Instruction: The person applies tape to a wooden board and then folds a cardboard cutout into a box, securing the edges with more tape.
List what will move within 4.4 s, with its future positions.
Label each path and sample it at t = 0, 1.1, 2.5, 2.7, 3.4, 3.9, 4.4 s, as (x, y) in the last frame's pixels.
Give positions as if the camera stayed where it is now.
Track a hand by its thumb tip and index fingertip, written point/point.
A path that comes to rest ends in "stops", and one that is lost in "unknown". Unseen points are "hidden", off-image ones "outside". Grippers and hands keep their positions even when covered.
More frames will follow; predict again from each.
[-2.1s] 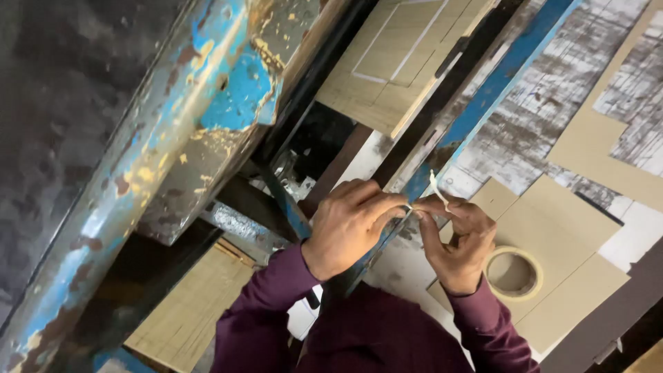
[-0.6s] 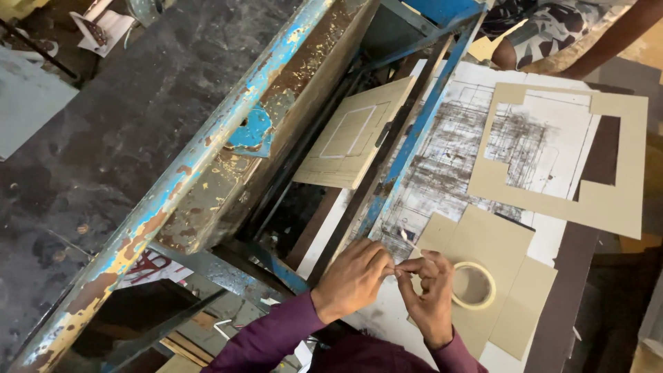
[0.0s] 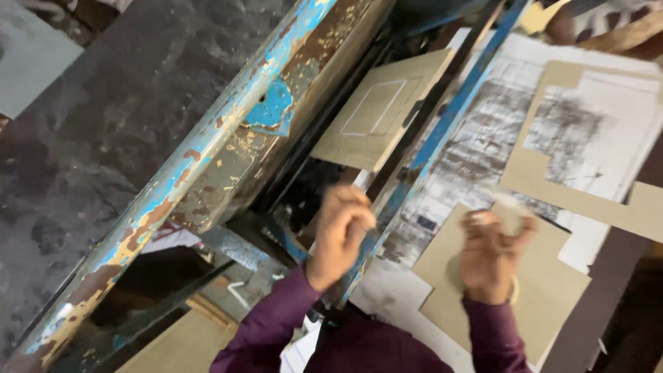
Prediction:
short piece of masking tape: hidden (369, 141) (372, 146) (380, 139) (418, 105) (368, 140) (368, 147)
long strip of masking tape: (504, 199) (467, 86) hidden (465, 80) (459, 51) hidden hidden
left hand: (361, 224)/(362, 224) (368, 138)/(361, 112) (375, 146)/(368, 122) (370, 150)/(366, 124) (414, 105)/(414, 106) (367, 141)/(364, 114) (371, 143)/(367, 123)
right hand: (485, 223)/(519, 210) (468, 113)/(488, 98) (483, 102)/(471, 84) (486, 98)/(470, 83) (473, 82)/(461, 66) (456, 86)/(450, 78) (447, 89)/(444, 84)

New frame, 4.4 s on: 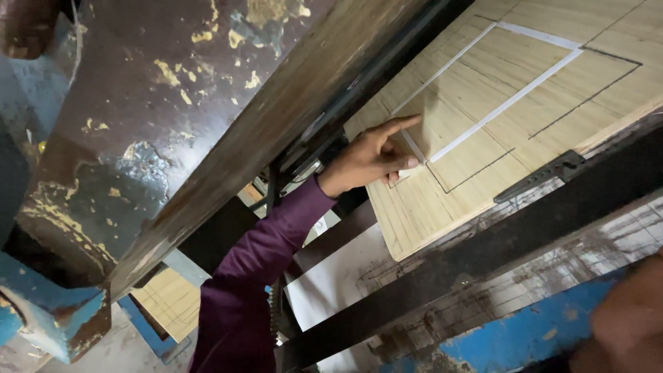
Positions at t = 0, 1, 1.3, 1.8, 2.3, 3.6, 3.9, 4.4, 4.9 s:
long strip of masking tape: hidden hidden (636, 159) (550, 196) (556, 238) (519, 210) (525, 233) (589, 313) (381, 164)
left hand: (415, 167)/(421, 117) (409, 180)/(412, 115) (418, 173)/(410, 99) (522, 204)/(525, 178) (532, 227)/(529, 224) (471, 203)/(485, 186) (481, 218)/(500, 207) (570, 313)/(590, 309) (382, 170)/(385, 165)
right hand: (625, 214)/(628, 137) (573, 188)/(586, 159) (568, 185)/(581, 168) (560, 186)/(577, 175) (584, 226)/(608, 237) (495, 200)/(522, 164) (538, 209)/(548, 207) (567, 289)/(586, 294) (571, 270)/(583, 263)

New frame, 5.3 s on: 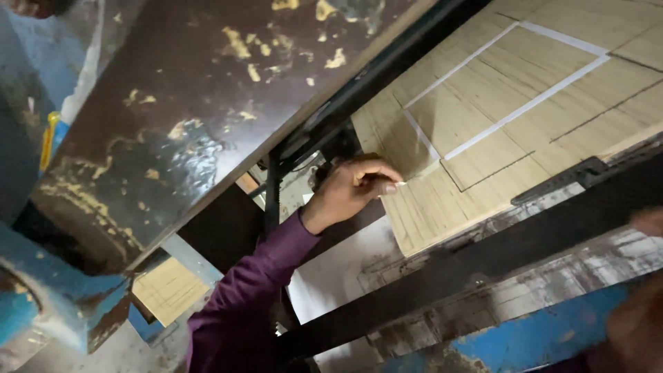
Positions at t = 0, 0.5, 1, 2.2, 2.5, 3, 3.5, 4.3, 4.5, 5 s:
long strip of masking tape: (400, 183) (395, 171) (410, 178) (404, 179) (405, 178) (410, 183) stops
small scrap of masking tape: hidden hidden hidden hidden hidden hidden (522, 229) (431, 196) (442, 168) (388, 123)
left hand: (396, 188)/(399, 180) (392, 181)/(402, 151) (416, 175)/(410, 120) (415, 175)/(415, 122) (416, 177)/(420, 110) (397, 190)/(396, 133) (371, 156)/(371, 121) (435, 186)/(427, 184) (438, 157)/(441, 160) (387, 115)/(388, 114)
right hand: (602, 255)/(610, 251) (599, 216)/(609, 211) (601, 216)/(611, 208) (603, 219)/(615, 208) (602, 218)/(615, 206) (596, 188)/(610, 169) (547, 240)/(587, 177) (480, 249)/(536, 167) (480, 241)/(527, 147) (569, 209)/(635, 125)

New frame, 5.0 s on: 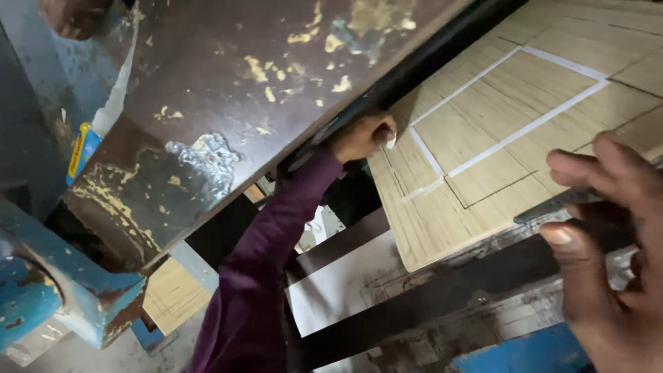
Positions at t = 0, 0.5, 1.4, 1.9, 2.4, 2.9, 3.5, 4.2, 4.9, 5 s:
small scrap of masking tape: (391, 141) (399, 131) (405, 130) (399, 131) hidden hidden hidden hidden hidden hidden
left hand: (390, 133)/(391, 132) (402, 125)/(401, 123) (407, 130)/(399, 125) (385, 135)/(397, 127) (360, 219)/(367, 215) outside outside outside outside outside
right hand: (552, 226)/(610, 149) (529, 221)/(583, 150) (516, 226)/(574, 152) (518, 226)/(573, 145) (617, 178)/outside outside outside outside outside outside

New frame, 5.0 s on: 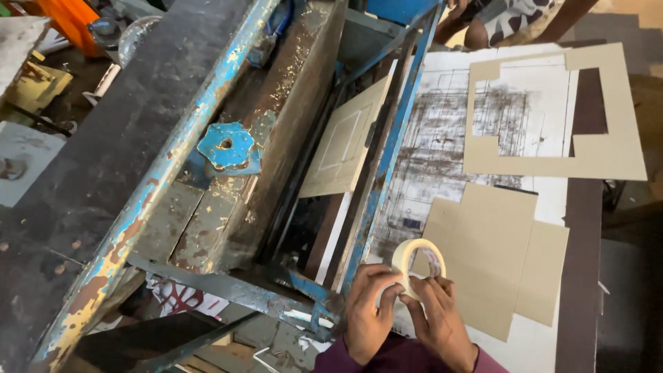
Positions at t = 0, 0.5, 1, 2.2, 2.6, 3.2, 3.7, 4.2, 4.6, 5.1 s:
roll of masking tape: (418, 266) (421, 272) (416, 273) (414, 272) (419, 282) (417, 298) (433, 286) (436, 284) (438, 283) (443, 290)
piece of masking tape: hidden hidden hidden hidden hidden hidden (402, 256) (418, 255) (406, 251) (420, 254)
left hand: (398, 287)/(397, 275) (399, 290)/(396, 281) (400, 291)/(395, 282) (403, 278)/(402, 275) (407, 288)/(405, 284) (414, 305)/(410, 302) (412, 295)/(416, 260) (413, 295)/(424, 261) (421, 296)/(414, 257) (420, 294)/(424, 261)
right hand: (405, 300)/(411, 282) (406, 304)/(410, 285) (404, 304)/(406, 285) (422, 303)/(411, 282) (429, 315)/(417, 307) (435, 323)/(436, 326) (426, 312)/(422, 286) (418, 324)/(423, 293) (422, 320)/(426, 290) (418, 325)/(427, 293)

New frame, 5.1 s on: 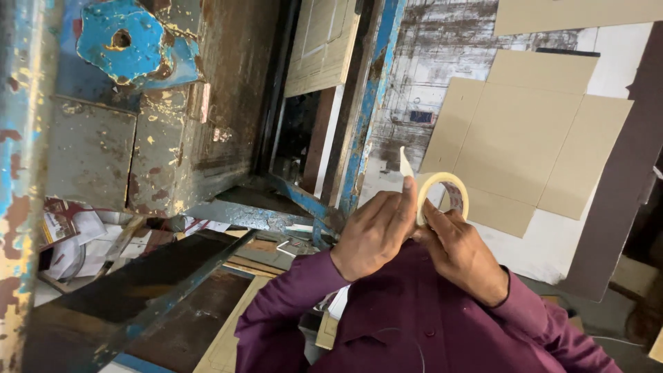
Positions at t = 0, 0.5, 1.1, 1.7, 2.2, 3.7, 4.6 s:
roll of masking tape: (440, 201) (425, 201) (420, 205) (428, 194) (483, 151) (474, 161) (474, 161)
piece of masking tape: (405, 164) (352, 161) (418, 190) (402, 171) (299, 141) (383, 183) hidden
piece of masking tape: hidden hidden hidden hidden (348, 193) (359, 206) (369, 198)
left hand: (414, 209)/(410, 179) (402, 222)/(363, 179) (392, 220)/(408, 197) (406, 216)/(400, 185) (326, 210)/(296, 156) (350, 205)/(340, 202) (369, 197)/(354, 183)
right hand: (417, 236)/(423, 199) (414, 233)/(411, 199) (427, 226)/(419, 210) (440, 222)/(427, 204) (460, 168)/(463, 156) (428, 188)/(395, 193) (414, 217)/(388, 194)

